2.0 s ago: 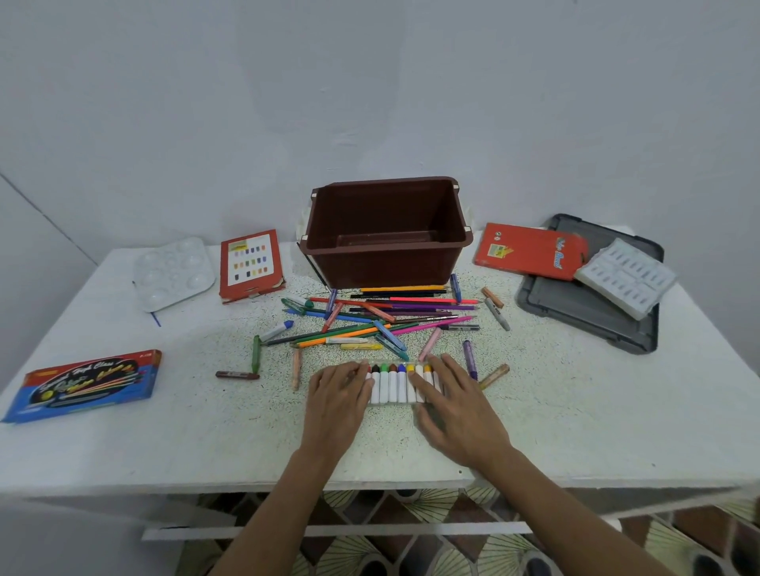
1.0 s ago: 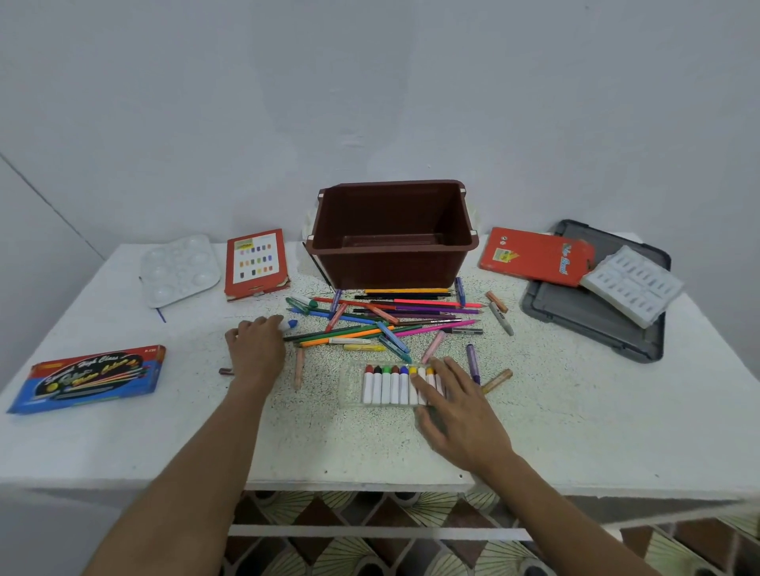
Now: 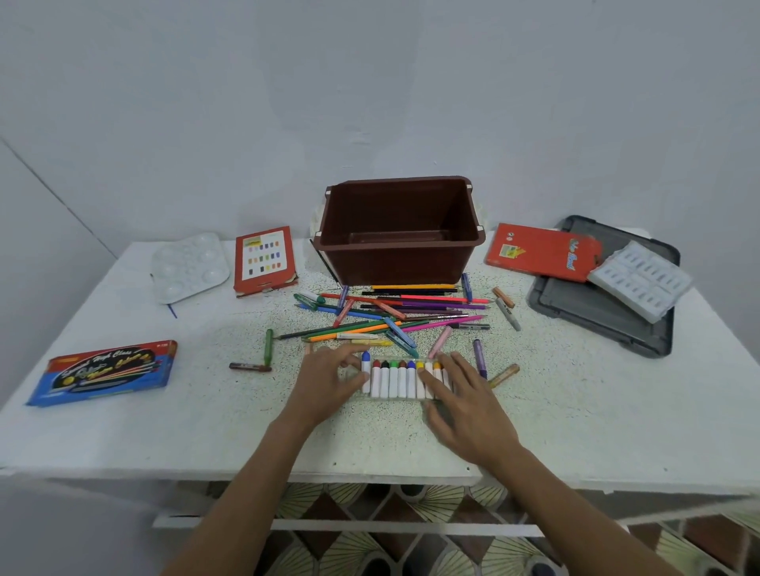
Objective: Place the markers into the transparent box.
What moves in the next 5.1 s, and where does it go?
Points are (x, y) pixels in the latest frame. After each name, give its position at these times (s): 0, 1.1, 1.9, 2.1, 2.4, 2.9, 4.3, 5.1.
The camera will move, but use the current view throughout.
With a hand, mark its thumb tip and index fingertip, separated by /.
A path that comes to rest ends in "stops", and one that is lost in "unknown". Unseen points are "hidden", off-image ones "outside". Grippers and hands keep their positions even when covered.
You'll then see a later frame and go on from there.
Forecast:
white marker with green cap: (330, 303) (330, 303) (327, 301) (330, 308) (336, 321) (348, 345) (358, 378) (357, 371)
left hand: (365, 373)/(367, 346) (322, 317)/(324, 312) (318, 300)/(315, 303) (318, 295)/(315, 301) (317, 257)/(316, 261) (351, 323)/(351, 325) (367, 385)/(361, 362) (393, 414)/(386, 379)
right hand: (428, 402)/(427, 372) (428, 403)/(426, 373) (427, 402)/(426, 371) (427, 402)/(426, 371) (428, 403)/(426, 371) (428, 403)/(426, 370) (429, 404)/(428, 369) (402, 430)/(403, 386)

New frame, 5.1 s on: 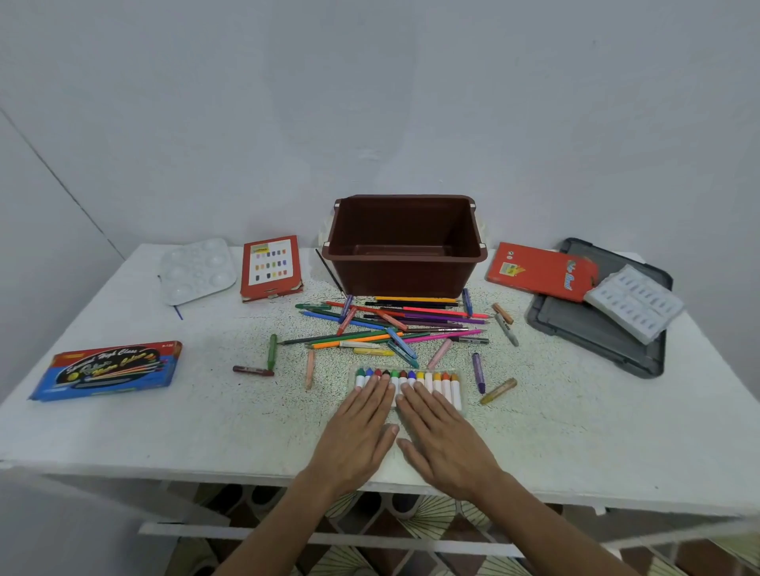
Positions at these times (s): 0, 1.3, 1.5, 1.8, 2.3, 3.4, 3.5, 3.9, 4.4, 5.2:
blue and red water colour box: (108, 369) (108, 369) (108, 369) (108, 369) (108, 369) (132, 358) (143, 344) (252, 313) (357, 321) (392, 310)
left hand: (393, 422)/(387, 387) (399, 414)/(402, 382) (400, 416)/(402, 381) (399, 414)/(398, 378) (259, 344)/(263, 327) (91, 362)/(64, 361) (95, 348)/(68, 346) (189, 313)/(187, 310) (326, 316)/(331, 305) (419, 336)/(408, 263)
right hand: (401, 438)/(403, 395) (415, 424)/(428, 382) (415, 423)/(424, 381) (415, 425)/(425, 383) (310, 367)/(316, 335) (158, 348)/(152, 341) (172, 332)/(172, 320) (296, 289)/(300, 286) (405, 329)/(404, 321) (453, 311)/(440, 305)

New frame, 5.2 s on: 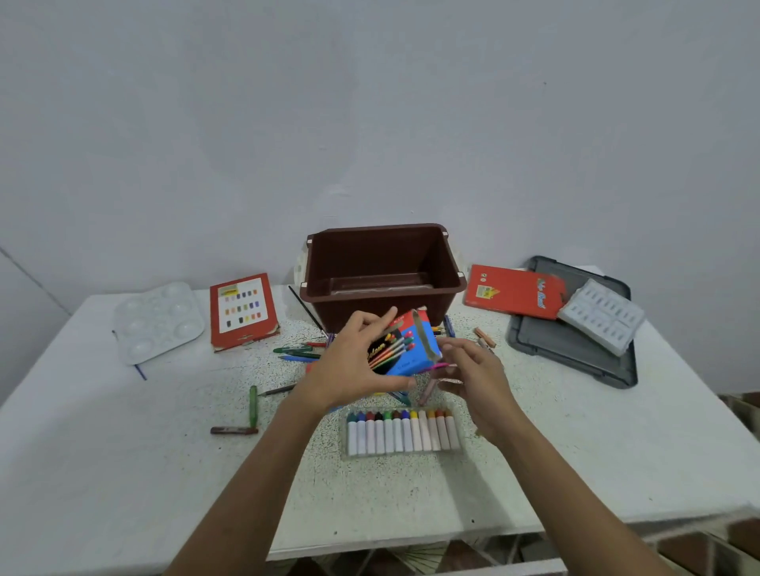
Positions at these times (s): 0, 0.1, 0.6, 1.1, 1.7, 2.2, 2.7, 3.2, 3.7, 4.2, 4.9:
white marker with blue cap: (361, 433) (361, 433) (361, 433) (361, 433) (361, 433) (367, 445) (413, 449) (438, 429) (441, 427) (439, 425) (433, 432)
white marker with green cap: (351, 435) (351, 435) (351, 435) (351, 435) (351, 435) (357, 445) (404, 448) (429, 429) (432, 427) (431, 427) (425, 433)
transparent marker tray: (403, 432) (403, 432) (403, 432) (403, 432) (401, 434) (406, 443) (451, 453) (475, 427) (478, 426) (476, 425) (471, 430)
blue and red water colour box: (382, 353) (372, 360) (365, 368) (362, 369) (319, 393) (312, 403) (324, 422) (353, 455) (355, 459) (354, 447) (350, 434)
left hand: (416, 380)/(395, 304) (415, 389)/(399, 313) (411, 391)/(400, 319) (411, 395)/(400, 328) (367, 419)/(355, 352) (361, 429)/(349, 362) (375, 453)/(365, 384) (403, 482)/(394, 410) (412, 479)/(388, 418) (406, 471)/(388, 404) (400, 464)/(391, 399)
right hand: (444, 348)/(431, 343) (446, 337)/(430, 339) (443, 354)/(433, 351) (434, 366)/(425, 362) (407, 448)/(401, 409) (414, 464)/(411, 428) (461, 480)/(453, 439) (484, 449)/(470, 410) (485, 447)/(473, 410) (483, 449)/(470, 408) (478, 455)/(466, 416)

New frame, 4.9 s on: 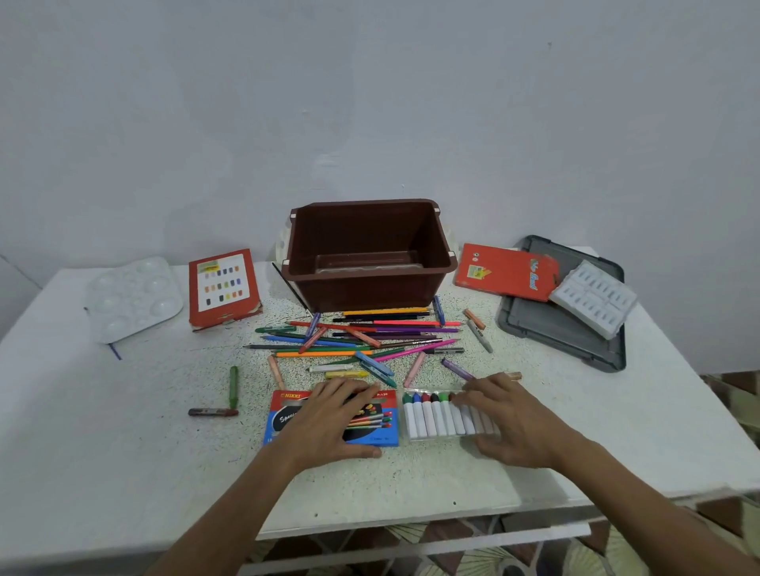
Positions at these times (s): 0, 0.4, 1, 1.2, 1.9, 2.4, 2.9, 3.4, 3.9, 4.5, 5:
transparent marker tray: (456, 414) (454, 419) (429, 423) (417, 430) (422, 424) (412, 423) hidden hidden hidden hidden hidden
right hand: (463, 439)/(452, 400) (464, 442)/(449, 404) (447, 447)/(434, 411) (419, 450)/(408, 406) (439, 402)/(434, 392) (424, 402)/(417, 400) (419, 414)/(406, 404) (417, 405)/(402, 394) (411, 403)/(416, 405) (412, 413)/(415, 415) (407, 399)/(413, 394)

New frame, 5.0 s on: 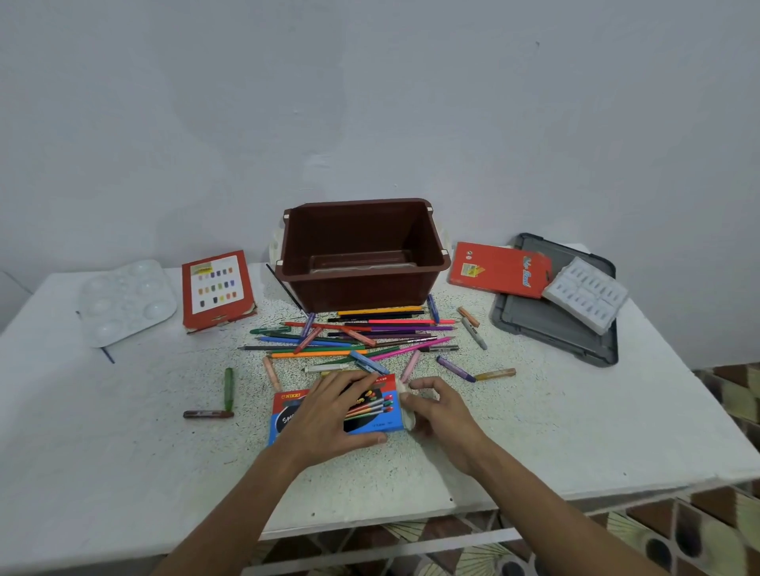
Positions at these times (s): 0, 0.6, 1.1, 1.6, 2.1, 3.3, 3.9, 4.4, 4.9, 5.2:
blue and red water colour box: (336, 410) (335, 412) (334, 409) (335, 409) (336, 408) (346, 424) (346, 423) (349, 417) (359, 353) (368, 284)
left hand: (386, 433)/(374, 370) (386, 437)/(376, 375) (386, 433)/(376, 373) (386, 431)/(376, 372) (385, 430)/(378, 373) (397, 447)/(392, 388) (323, 415)/(305, 402) (322, 413)/(306, 397) (337, 349)/(330, 344) (335, 273)/(329, 269)
right hand: (401, 397)/(408, 391) (404, 400)/(399, 396) (401, 398)/(392, 387) (403, 401)/(395, 396) (403, 407)/(392, 391) (396, 396)/(404, 400) (403, 397)/(404, 399) (403, 393)/(401, 397) (414, 333)/(415, 314) (419, 266)/(420, 251)

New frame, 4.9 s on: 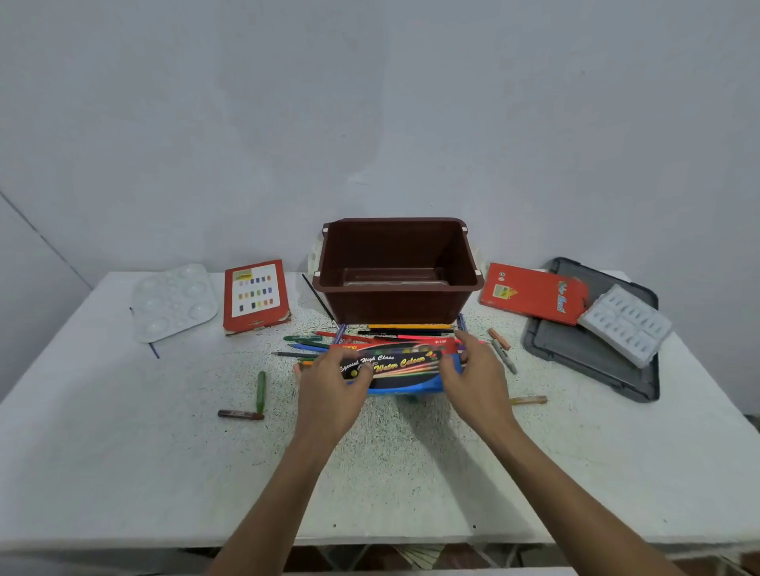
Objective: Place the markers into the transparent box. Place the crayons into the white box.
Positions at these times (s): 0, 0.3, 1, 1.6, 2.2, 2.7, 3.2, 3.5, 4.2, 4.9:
blue and red water colour box: (389, 367) (402, 300) (397, 247) (391, 272) (392, 265) (399, 272) stops
white plastic crayon tray: (626, 324) (626, 324) (626, 324) (626, 324) (626, 324) (626, 324) (626, 324) (628, 321) (619, 321) (504, 333)
left hand: (369, 361)/(362, 356) (372, 287)/(365, 283) (380, 240)/(376, 237) (374, 277)/(371, 271) (380, 251)/(381, 245) (413, 239)/(418, 231) (561, 288)/(567, 284) (605, 323)/(604, 308) (589, 319)/(585, 304) (454, 348)/(451, 327)
right hand: (445, 351)/(447, 332) (454, 285)/(456, 270) (426, 242)/(429, 238) (412, 269)/(416, 268) (412, 262)/(414, 255) (457, 251)/(457, 240) (622, 295)/(620, 289) (650, 327)/(653, 320) (672, 345)/(668, 337) (569, 324)/(556, 328)

